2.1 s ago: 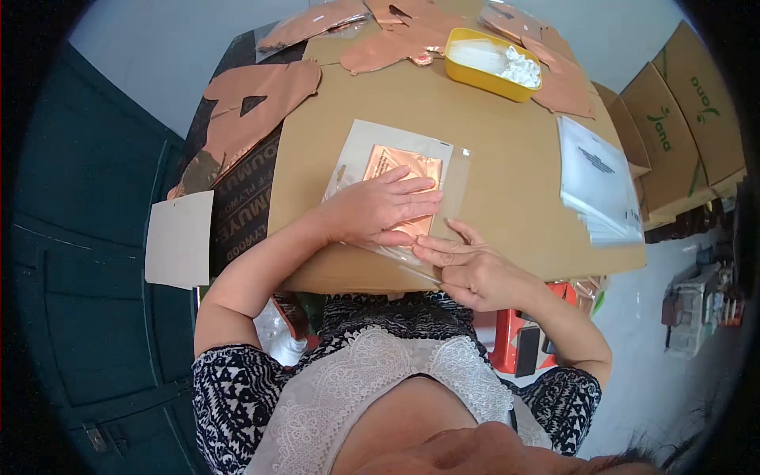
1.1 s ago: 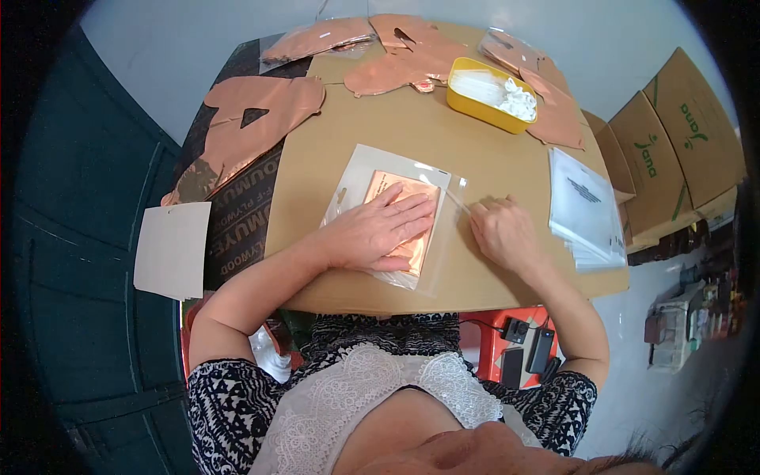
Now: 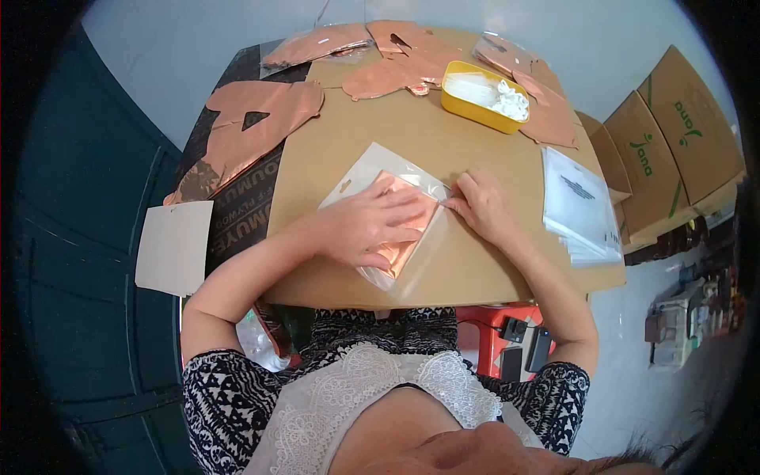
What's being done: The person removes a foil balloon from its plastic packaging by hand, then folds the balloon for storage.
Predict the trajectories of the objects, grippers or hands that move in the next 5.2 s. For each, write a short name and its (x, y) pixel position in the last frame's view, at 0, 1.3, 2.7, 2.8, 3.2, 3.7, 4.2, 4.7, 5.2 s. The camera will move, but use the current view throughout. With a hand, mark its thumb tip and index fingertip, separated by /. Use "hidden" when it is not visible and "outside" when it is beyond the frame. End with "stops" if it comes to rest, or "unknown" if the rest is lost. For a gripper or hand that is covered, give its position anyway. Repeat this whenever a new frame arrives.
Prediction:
clear plastic packet with folded copper foil balloons and backing card: (386, 217) (375, 228) (397, 243) (394, 238) (383, 217) (405, 207) (420, 232) (427, 239) (425, 240)
left hand: (389, 267)/(419, 232) (351, 324)/(358, 309) (430, 281)/(420, 265) (417, 201)/(406, 184) (382, 142)/(380, 145) (373, 147)/(377, 156) (391, 160)/(395, 175) (395, 173)/(400, 183) (393, 172)/(403, 180)
right hand: (450, 204)/(460, 190) (363, 277)/(361, 268) (454, 238)/(454, 255) (452, 220)/(456, 237) (437, 177)/(438, 183) (426, 150)/(425, 146) (399, 167)/(403, 166) stops

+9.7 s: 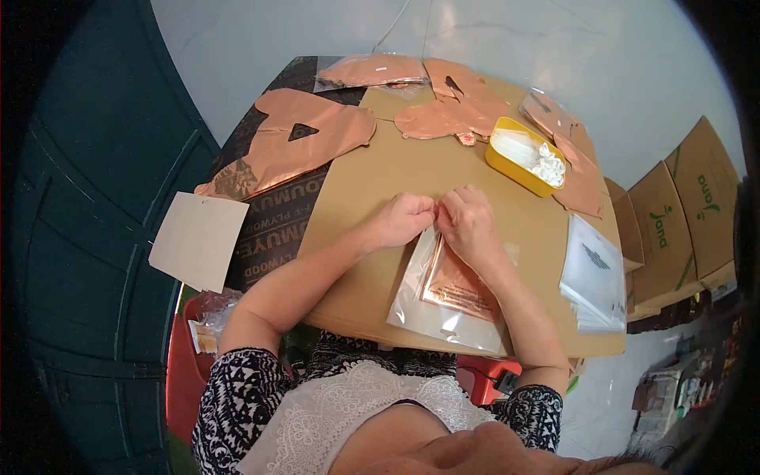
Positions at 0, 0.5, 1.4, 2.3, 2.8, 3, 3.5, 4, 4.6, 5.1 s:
clear plastic packet with folded copper foil balloons and backing card: (450, 289) (449, 246) (432, 222) (445, 273) (439, 275) (438, 272) (433, 265) (519, 269) (659, 371) (584, 362)
left hand: (425, 220)/(432, 224) (409, 191)/(418, 194) (388, 164)/(398, 166) (409, 213)/(420, 204) (410, 216)/(414, 216) (414, 224)/(417, 215) (411, 218)/(419, 199) (434, 231)/(444, 208) (388, 204)/(398, 204) (400, 214)/(409, 215)
right hand: (443, 210)/(446, 210) (504, 172)/(496, 174) (529, 174)/(519, 196) (511, 250)/(499, 241) (515, 278)/(502, 276) (523, 271)/(518, 284) (498, 260)/(503, 271) (598, 292)/(592, 294) (654, 399)/(652, 399) (653, 366)/(648, 365)

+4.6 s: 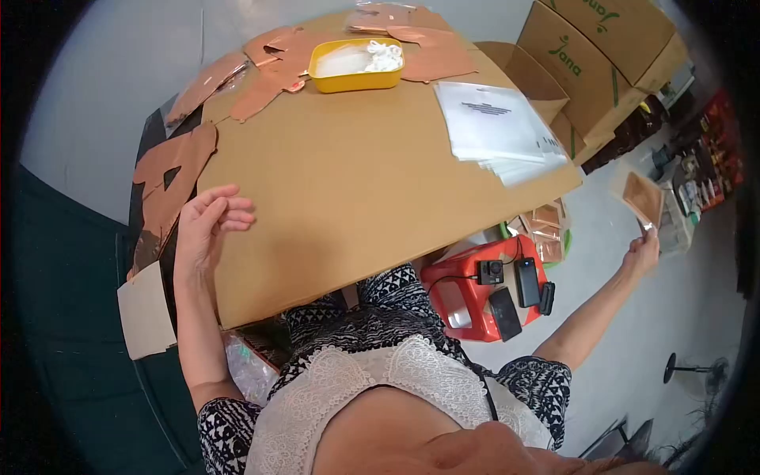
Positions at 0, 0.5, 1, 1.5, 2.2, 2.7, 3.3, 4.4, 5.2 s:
clear plastic packet with folded copper foil balloons and backing card: (639, 196) (551, 223) hidden hidden hidden hidden hidden hidden hidden
copper foil letter A balloon: (166, 194) (166, 194) (166, 194) (166, 194) (166, 194) (166, 194) (166, 194) (166, 202) (93, 184)
left hand: (224, 196)/(237, 189) (238, 197)/(251, 192) (327, 252)/(335, 216) (256, 354)/(261, 360) (236, 382)/(236, 387) (144, 397)/(146, 407) (185, 216)/(174, 215) (192, 150)/(196, 157) (56, 182)/(57, 183)
right hand: (651, 227)/(649, 226) (629, 194)/(624, 195) (336, 208)/(308, 214) (270, 187)/(255, 186) (296, 183)/(291, 196) (298, 190)/(293, 205) (296, 194)/(293, 211) (292, 197)/(290, 213) (290, 197)/(291, 215)

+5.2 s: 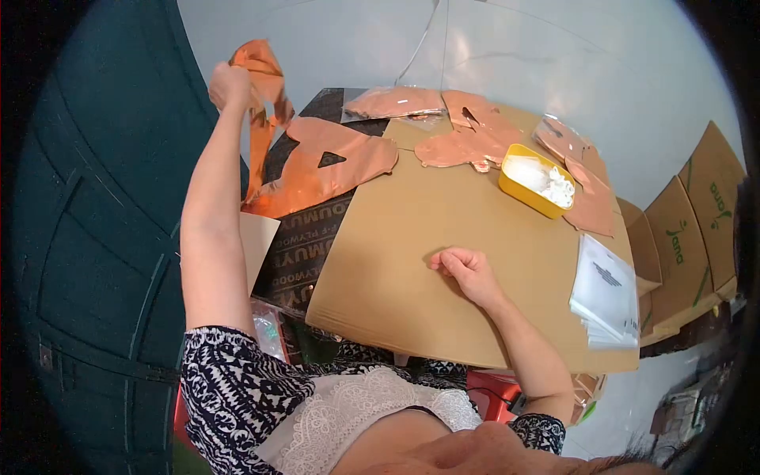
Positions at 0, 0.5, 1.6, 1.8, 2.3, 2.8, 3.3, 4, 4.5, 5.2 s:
copper foil letter A balloon: (262, 101) (278, 42) (390, 263) (423, 265) (446, 276) (438, 275) (440, 269) (513, 348) stops
copper foil letter T balloon: (468, 138) (468, 138) (468, 138) (468, 138) (468, 138) (468, 138) (468, 138) (475, 130) (490, 80) (482, 86)
left hand: (238, 68)/(236, 70) outside (399, 86)/(386, 97) (431, 142)/(415, 147) (434, 259)/(434, 215) (438, 244)/(433, 221) (454, 160)/(451, 159) (492, 166)/(492, 153) (472, 33)/(479, 26) outside
right hand: (442, 254)/(431, 265) (444, 252)/(434, 262) (491, 275)/(488, 281) (509, 287)/(518, 283) (517, 291)/(532, 263) (451, 268)/(457, 235) (450, 268)/(457, 235) (451, 267)/(457, 235) (452, 266)/(459, 235) (503, 172)/(511, 158)

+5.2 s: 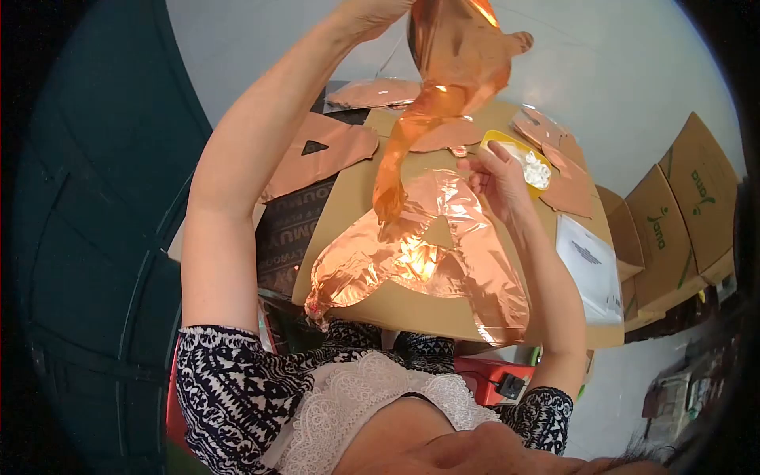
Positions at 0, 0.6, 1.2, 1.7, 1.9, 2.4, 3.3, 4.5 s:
copper foil letter T balloon: (457, 71) (426, 121) (421, 262) (426, 257) stops
left hand: outside (365, 49)/(376, 39) (340, 331)/(340, 324) (337, 313)/(347, 303) (340, 312)/(349, 303) (353, 273)/(355, 250) (422, 147)/(419, 146) (423, 118)/(425, 117)
right hand: (478, 150)/(487, 140) (491, 125)/(474, 105) (491, 236)/(475, 242) (483, 259)/(469, 261) (482, 260)/(474, 268) (450, 258)/(453, 237) (445, 265)/(449, 241) (447, 264)/(449, 241)

